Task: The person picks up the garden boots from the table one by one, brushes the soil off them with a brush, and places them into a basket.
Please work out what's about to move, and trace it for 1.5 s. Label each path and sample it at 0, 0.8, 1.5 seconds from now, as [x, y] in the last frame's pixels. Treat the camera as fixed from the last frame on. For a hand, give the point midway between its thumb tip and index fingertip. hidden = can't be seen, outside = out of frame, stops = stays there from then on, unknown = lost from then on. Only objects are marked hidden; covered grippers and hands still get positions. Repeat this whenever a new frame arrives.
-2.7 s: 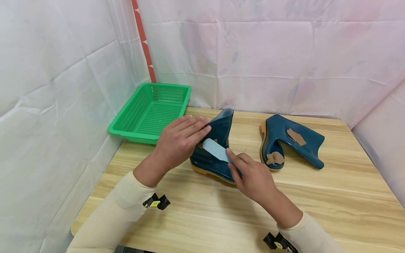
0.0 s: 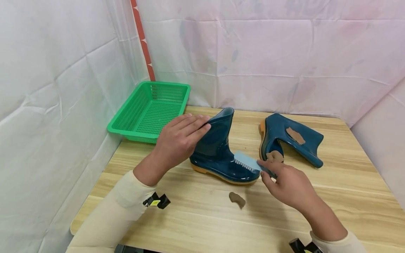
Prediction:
light blue scrub brush: [251, 164] [259, 171] [276, 174]
right hand: [264, 169] [272, 177] [291, 179]

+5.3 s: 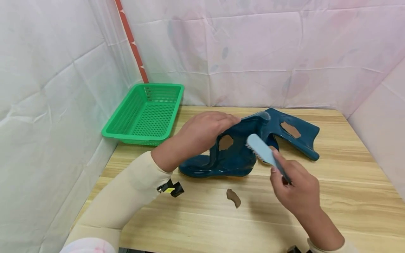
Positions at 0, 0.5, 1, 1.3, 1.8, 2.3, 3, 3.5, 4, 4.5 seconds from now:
light blue scrub brush: [265, 153] [238, 149] [238, 155] [243, 148] [240, 154] [241, 148] [243, 160] [239, 151] [243, 158] [238, 151]
right hand: [281, 162] [251, 157] [252, 163] [256, 158] [255, 164] [255, 158] [257, 168] [252, 160] [257, 166] [253, 160]

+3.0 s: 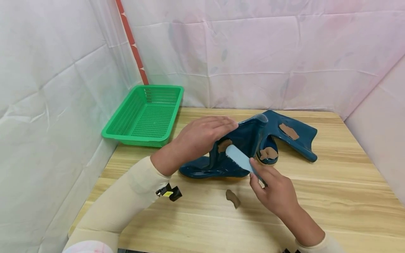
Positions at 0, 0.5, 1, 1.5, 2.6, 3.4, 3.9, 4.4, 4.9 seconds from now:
light blue scrub brush: [242, 160] [238, 151] [242, 158] [237, 151] [245, 153] [242, 164] [246, 171] [244, 171] [242, 187]
flat brown mud patch: [224, 146] [222, 149] [222, 147] [222, 150] [223, 149] [223, 155] [226, 167] [227, 170] [220, 187]
right hand: [256, 168] [251, 160] [255, 166] [252, 160] [259, 163] [256, 171] [262, 178] [259, 177] [257, 191]

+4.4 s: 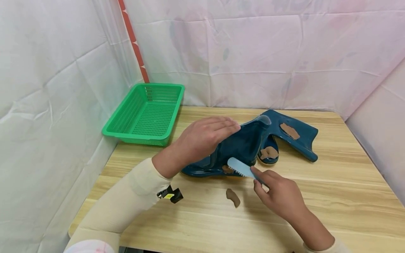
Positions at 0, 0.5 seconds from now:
light blue scrub brush: [245, 170] [243, 186]
flat brown mud patch: [228, 169] [221, 186]
right hand: [259, 176] [257, 190]

